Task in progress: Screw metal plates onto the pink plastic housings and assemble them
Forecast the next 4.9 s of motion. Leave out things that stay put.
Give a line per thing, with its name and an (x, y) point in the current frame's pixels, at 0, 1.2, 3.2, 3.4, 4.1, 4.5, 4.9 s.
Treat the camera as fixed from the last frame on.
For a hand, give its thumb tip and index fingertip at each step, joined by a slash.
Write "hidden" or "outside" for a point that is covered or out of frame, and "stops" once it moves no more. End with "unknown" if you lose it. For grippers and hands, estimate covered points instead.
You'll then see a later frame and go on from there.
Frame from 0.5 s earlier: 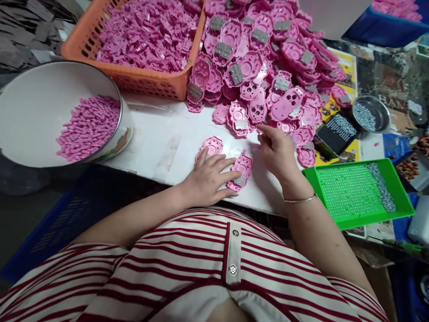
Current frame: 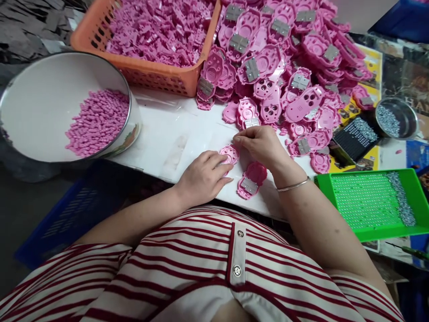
pink housing with metal plate: (227, 157) (226, 159) (242, 171) stops
pink housing with metal plate: (249, 115) (249, 115) (249, 115) (249, 115) (224, 136) (207, 140) (229, 151)
left hand: (230, 177)/(232, 165) (230, 176)/(233, 168) (190, 46)/(175, 18) unknown
right hand: (236, 138)/(233, 140) (242, 123)/(240, 125) (273, 136)/(268, 136) (273, 135)/(268, 136) (276, 125)/(272, 120) (272, 125)/(269, 119) (244, 133)/(245, 136)

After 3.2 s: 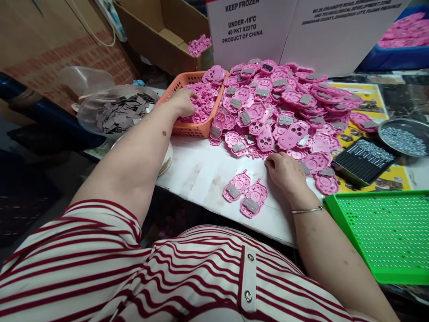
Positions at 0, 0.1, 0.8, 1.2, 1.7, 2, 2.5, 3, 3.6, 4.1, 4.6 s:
pink housing with metal plate: (235, 143) (235, 143) (227, 164) (214, 167) (231, 174) (231, 176) (230, 176) (231, 175) (227, 175) stops
pink housing with metal plate: hidden hidden hidden hidden hidden hidden hidden (253, 151) (220, 142) (215, 165) (217, 166)
right hand: (269, 161)/(267, 162) (269, 161)/(267, 162) (269, 153)/(266, 149) (264, 153)/(262, 149) (242, 160)/(244, 163) (236, 162)/(245, 168) (236, 164)/(243, 167) (246, 152)/(249, 153) (221, 141)/(222, 143) (248, 154)/(244, 156) (224, 155)/(226, 157)

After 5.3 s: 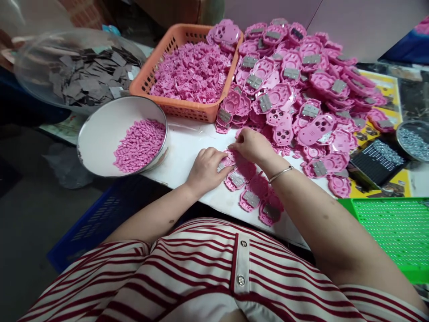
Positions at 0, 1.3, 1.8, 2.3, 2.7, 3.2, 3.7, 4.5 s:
pink housing with metal plate: (226, 161) (233, 172) stops
pink housing with metal plate: hidden (272, 100) (243, 107) (217, 151) (214, 160) (213, 165) (211, 159) (215, 168)
pink housing with metal plate: hidden hidden hidden (254, 134) (251, 134) (235, 143) (185, 134) (185, 134)
left hand: (232, 165)/(228, 156) (203, 87)/(201, 86) (212, 80)/(207, 71) (217, 160)/(218, 138) (217, 169)/(217, 152) (216, 173)/(218, 159) (217, 169)/(213, 154) (214, 181)/(219, 168)
right hand: (231, 145)/(239, 139) (247, 137)/(237, 131) (252, 116)/(245, 93) (260, 146)/(256, 146) (265, 145)/(261, 147) (250, 146)/(249, 146) (222, 135)/(221, 134) (224, 149)/(225, 153)

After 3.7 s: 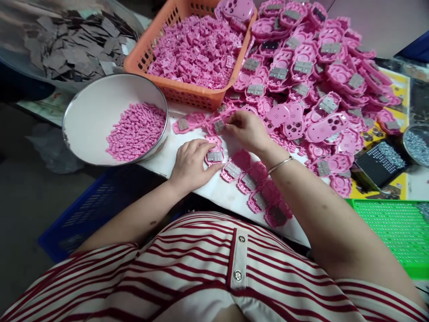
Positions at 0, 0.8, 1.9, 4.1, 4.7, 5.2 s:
pink housing with metal plate: (214, 152) (218, 161) (217, 161) (218, 170) stops
handful of small pink plastic parts: hidden hidden hidden hidden (255, 171) (276, 209)
left hand: (220, 163)/(216, 146) (215, 175)/(222, 162) (215, 173)/(222, 162) unknown
right hand: (227, 126)/(226, 126) (227, 141)/(229, 146) (226, 142)/(233, 146) (295, 117)/(289, 126) (305, 191)/(301, 176) (302, 229)/(297, 216)

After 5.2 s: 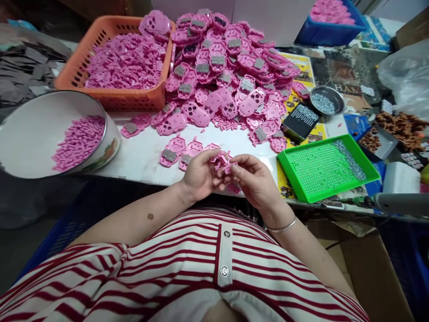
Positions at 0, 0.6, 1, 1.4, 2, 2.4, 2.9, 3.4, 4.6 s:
pink housing with metal plate: (234, 187) (234, 187) (234, 187) (234, 187) (234, 187) (234, 187) (234, 187) (234, 187) (239, 177)
handful of small pink plastic parts: (221, 165) (217, 165) (222, 168) (224, 177) (221, 177) hidden hidden hidden hidden
small pink plastic clip: (229, 164) (263, 165) (262, 179) (260, 178) (262, 179) (265, 178) (261, 178) (249, 182) (243, 169)
left hand: (221, 150)/(227, 160) (220, 155)/(226, 159) (223, 164)/(229, 164) (244, 172)/(230, 176) (232, 170)/(234, 165) (240, 178)/(235, 174) (247, 179)/(245, 179) (245, 181)/(248, 180) (233, 188)/(233, 184)
right hand: (232, 166)/(232, 161) (260, 161)/(261, 160) (273, 176)/(270, 174) (262, 181)/(258, 176) (262, 182)/(267, 178) (262, 183)/(268, 174) (261, 184)/(263, 177) (254, 182)/(248, 178) (247, 173)/(244, 168)

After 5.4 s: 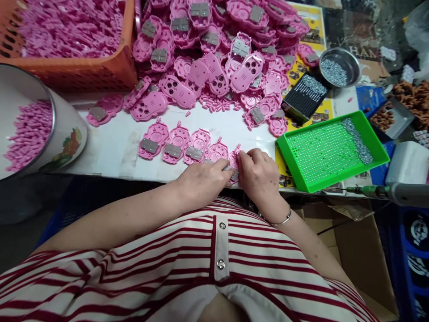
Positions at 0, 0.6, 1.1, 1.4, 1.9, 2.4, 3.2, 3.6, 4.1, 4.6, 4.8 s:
small pink plastic clip: (239, 156) (237, 156) hidden hidden hidden (260, 151) (242, 153) (239, 155) stops
right hand: (241, 159)/(240, 156) (240, 159)/(239, 157) (245, 142)/(242, 136) (238, 144)/(237, 143) (242, 140)/(239, 136) (261, 153)/(261, 145) (246, 157)/(241, 150) (242, 158)/(238, 154) (243, 159)/(238, 153) (239, 165)/(238, 152) (240, 164)/(239, 150)

